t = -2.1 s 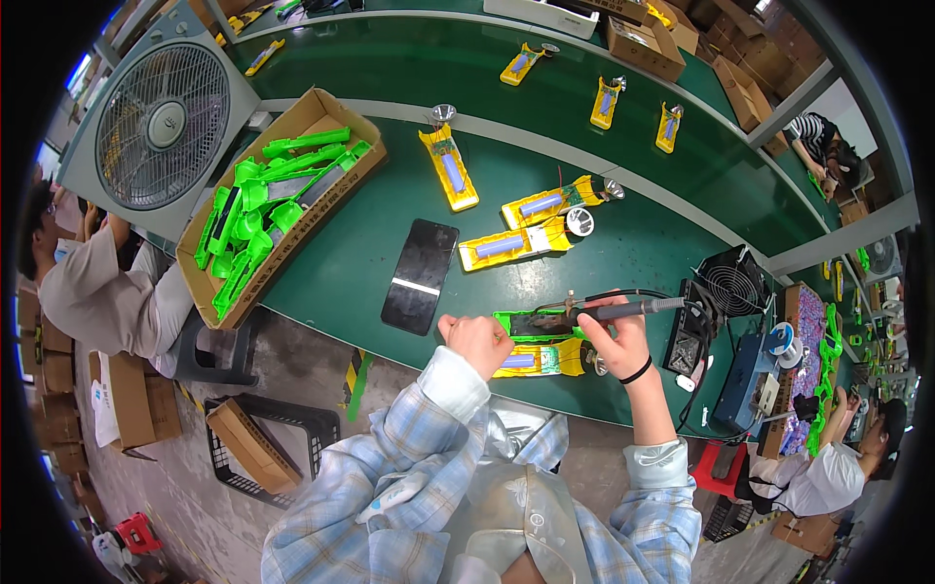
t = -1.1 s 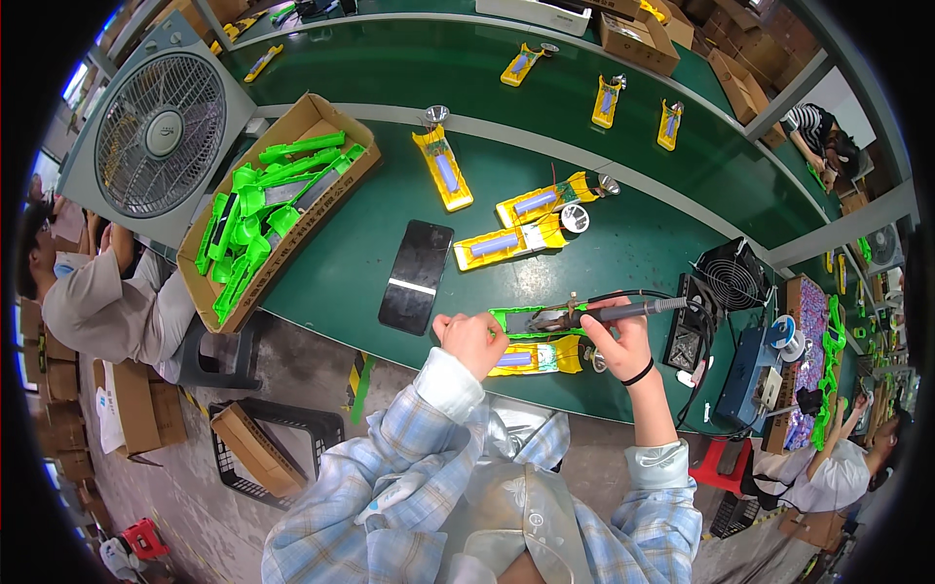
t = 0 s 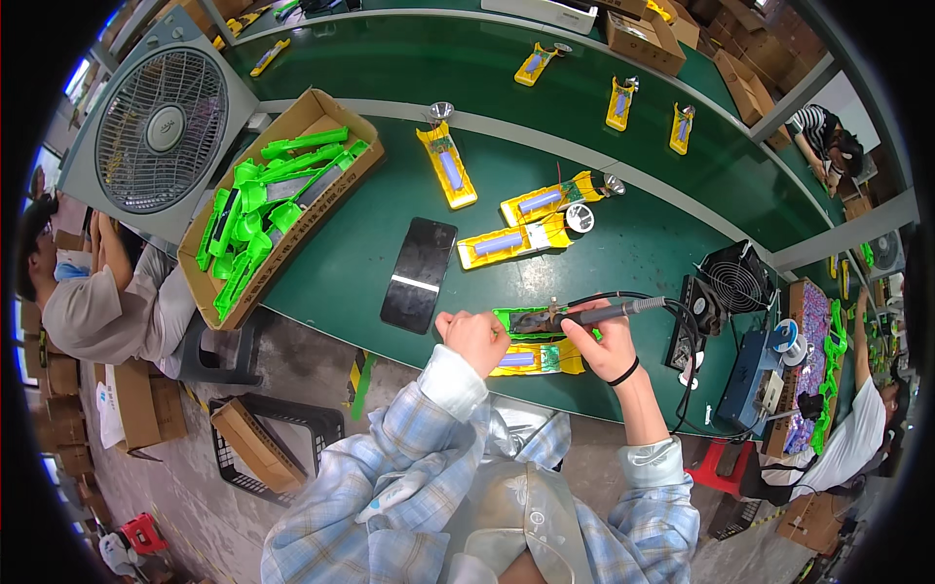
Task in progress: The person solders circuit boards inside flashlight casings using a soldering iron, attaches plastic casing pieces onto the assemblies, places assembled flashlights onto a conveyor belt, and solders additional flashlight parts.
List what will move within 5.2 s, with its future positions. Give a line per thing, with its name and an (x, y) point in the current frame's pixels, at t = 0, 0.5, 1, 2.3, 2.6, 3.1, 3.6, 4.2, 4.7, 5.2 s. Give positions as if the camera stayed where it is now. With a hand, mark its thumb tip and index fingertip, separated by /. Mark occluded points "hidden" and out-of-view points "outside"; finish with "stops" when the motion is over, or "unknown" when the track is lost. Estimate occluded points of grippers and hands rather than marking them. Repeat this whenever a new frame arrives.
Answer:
gray soldering iron: (596, 314) (594, 310) (595, 312) (702, 370) (709, 387) (715, 399) (698, 441) (693, 431) (679, 454) (679, 455)
green casing half with dark panel: (541, 321) (541, 321) (541, 321) (553, 325) (559, 329) (553, 353) (693, 183) (676, 149) stops
yellow flashlight assembly with reflector: (542, 358) (542, 358) (542, 358) (542, 358) (542, 358) (561, 336) (686, 190) (673, 164) (678, 174) (678, 174)
right hand: (566, 327)/(573, 316) (566, 322)/(572, 312) (566, 325)/(573, 315) (687, 367)/(693, 357) (695, 381)/(701, 373) (701, 393)/(707, 385) (693, 438)/(696, 433) (694, 428)/(697, 423) (666, 448)/(673, 440) (675, 454)/(680, 446)

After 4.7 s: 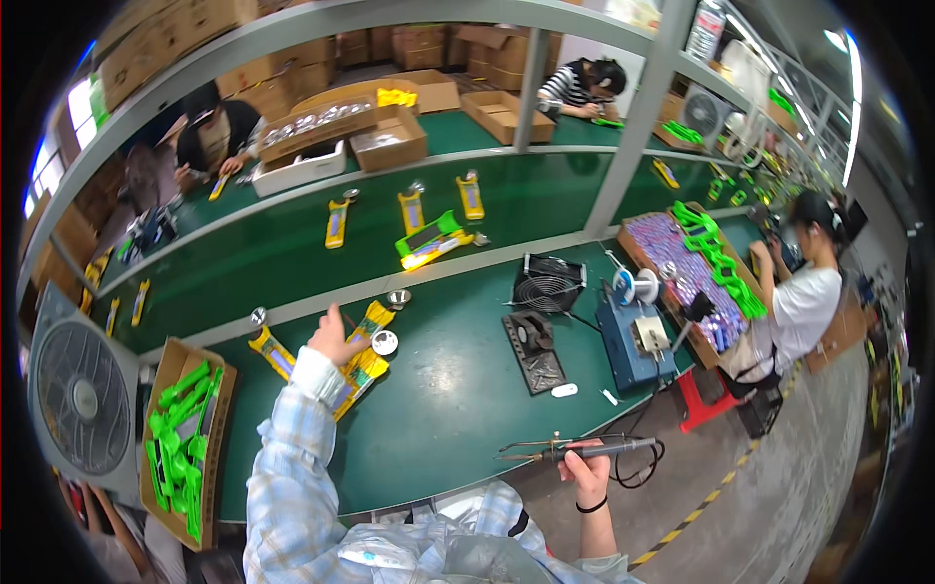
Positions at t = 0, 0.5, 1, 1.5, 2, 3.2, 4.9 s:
gray soldering iron: (587, 451) (587, 452) (580, 448) (536, 433) (534, 433) (504, 417) (498, 417)
yellow flashlight assembly with reflector: (361, 375) (366, 377) (427, 427) stops
left hand: (367, 341)/(334, 312) (355, 420)/(331, 383) (392, 459)/(382, 430) unknown
right hand: (570, 456)/(574, 445) (581, 454)/(584, 445) (574, 450)/(575, 441) (531, 434)/(530, 424) (531, 434)/(530, 424) (488, 423)/(494, 410) (482, 420)/(488, 410)

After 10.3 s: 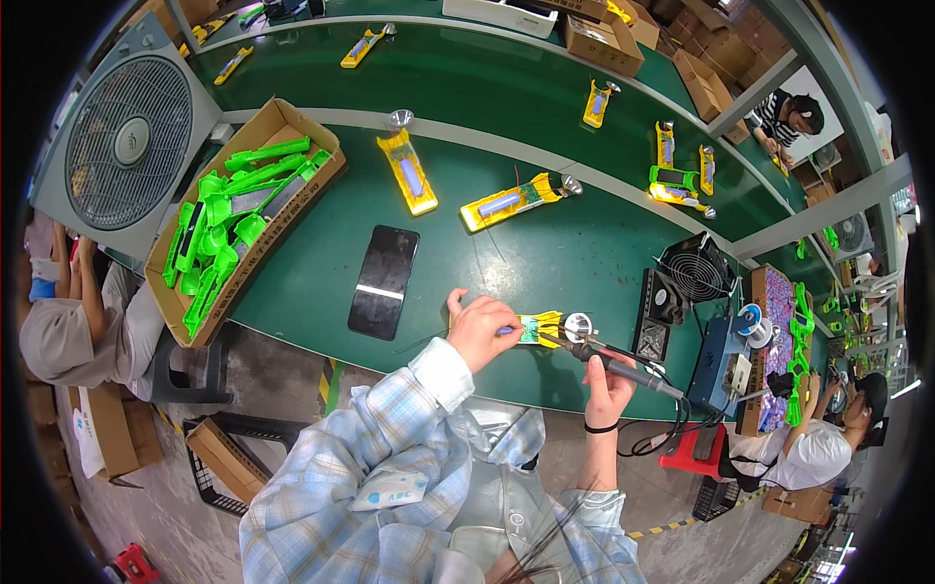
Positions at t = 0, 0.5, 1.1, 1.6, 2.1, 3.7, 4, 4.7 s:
left hand: (518, 333)/(512, 332) (517, 337)/(509, 333) (481, 325)/(484, 315) (507, 339)/(503, 334) stops

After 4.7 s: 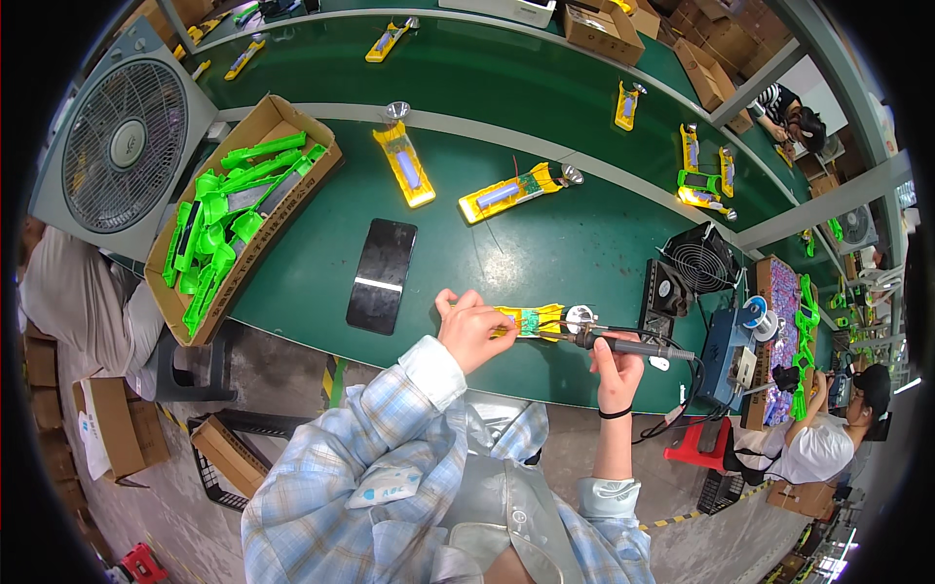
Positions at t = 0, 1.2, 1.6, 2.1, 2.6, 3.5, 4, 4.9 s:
gray soldering iron: (618, 345) (643, 360) (649, 373) (665, 388) (671, 413) (668, 408) (665, 405) (662, 404)
green casing half with dark panel: hidden hidden (209, 196) (317, 198) (519, 287) (519, 267) (524, 258) (507, 283)
left hand: (512, 332)/(505, 332) (391, 276)/(394, 268) (240, 200)/(239, 183) (275, 219)/(273, 209) (505, 274)/(507, 263) (500, 264)/(510, 260) (513, 250)/(518, 249) (514, 306)/(515, 298)
right hand: (599, 342)/(604, 334) (633, 353)/(633, 348) (638, 364)/(638, 358) (657, 382)/(658, 373) (667, 407)/(669, 398) (665, 403)/(666, 394) (660, 399)/(662, 390) (658, 397)/(659, 389)

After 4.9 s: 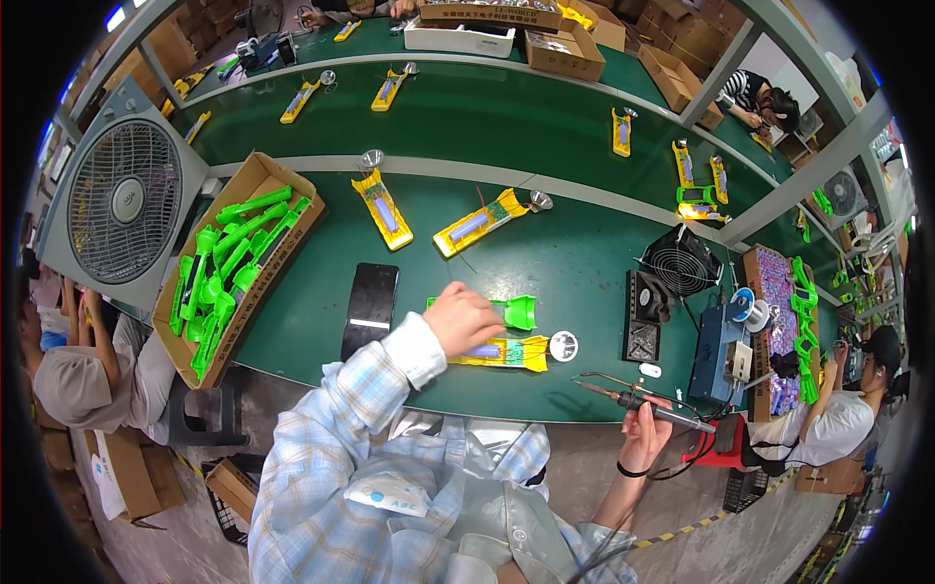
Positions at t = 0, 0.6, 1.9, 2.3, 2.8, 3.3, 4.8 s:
gray soldering iron: (653, 410) (654, 412) (602, 317) (593, 298) (584, 281) (579, 282) (573, 281)
left hand: (496, 332)/(497, 324) (534, 343)/(535, 334) (490, 326)/(491, 325) stops
right hand: (647, 404)/(649, 396) (648, 407)/(650, 399) (585, 315)/(589, 309) (575, 300)/(578, 294) (567, 287)/(570, 281) (561, 290)/(564, 284) (557, 287)/(561, 285)

